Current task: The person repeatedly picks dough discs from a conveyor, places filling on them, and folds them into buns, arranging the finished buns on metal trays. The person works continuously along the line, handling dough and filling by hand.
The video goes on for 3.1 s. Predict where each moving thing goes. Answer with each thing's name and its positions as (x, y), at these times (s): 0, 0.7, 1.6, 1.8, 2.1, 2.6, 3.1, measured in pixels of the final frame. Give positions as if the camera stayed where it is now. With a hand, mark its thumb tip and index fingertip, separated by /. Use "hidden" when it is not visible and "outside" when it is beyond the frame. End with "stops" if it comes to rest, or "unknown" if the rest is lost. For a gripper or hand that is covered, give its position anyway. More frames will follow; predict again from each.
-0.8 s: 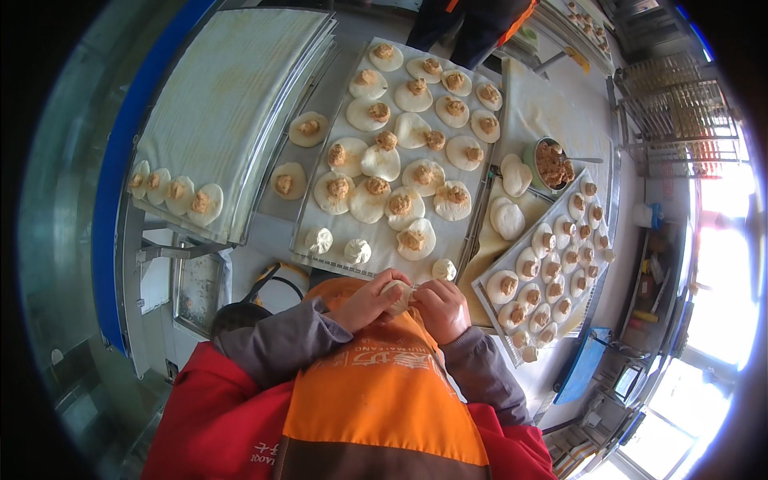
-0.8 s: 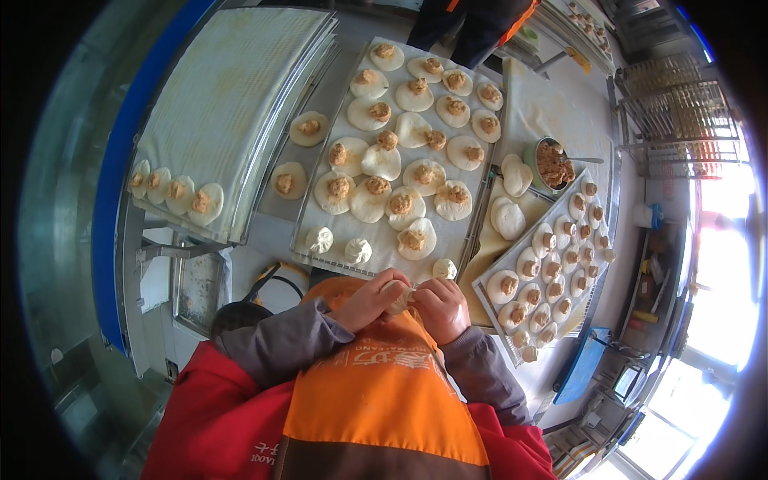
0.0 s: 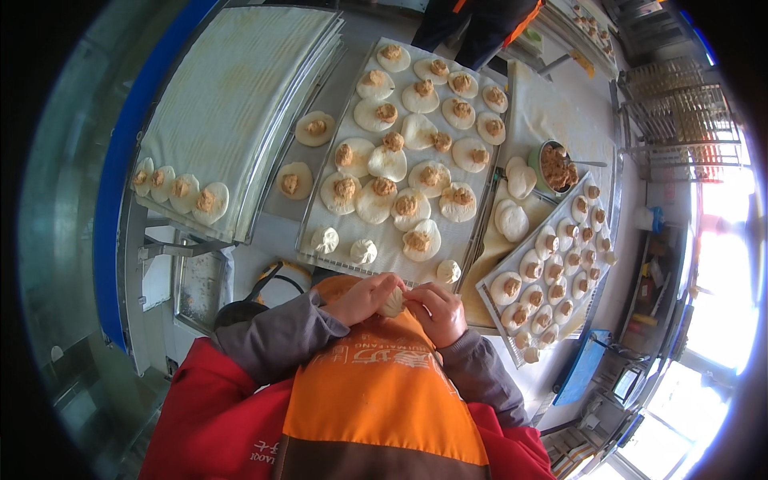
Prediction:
pleated white bun: (391, 301) (408, 301) (455, 259) (456, 237) stops
dough disc with filling: (420, 240) (420, 240) (420, 240) (420, 240) (421, 240) (427, 245) (407, 274)
left hand: (396, 277)/(405, 289) (398, 276)/(408, 291) (409, 255)/(412, 256) (411, 253)/(401, 237) (420, 250)/(405, 235) (428, 254)/(425, 233) (405, 270)/(415, 266)
right hand: (410, 302)/(410, 295) (413, 305)/(415, 296) (441, 276)/(454, 245) (448, 249)/(456, 223) (450, 245)/(459, 220) (435, 239)/(428, 227) (428, 284)/(428, 273)

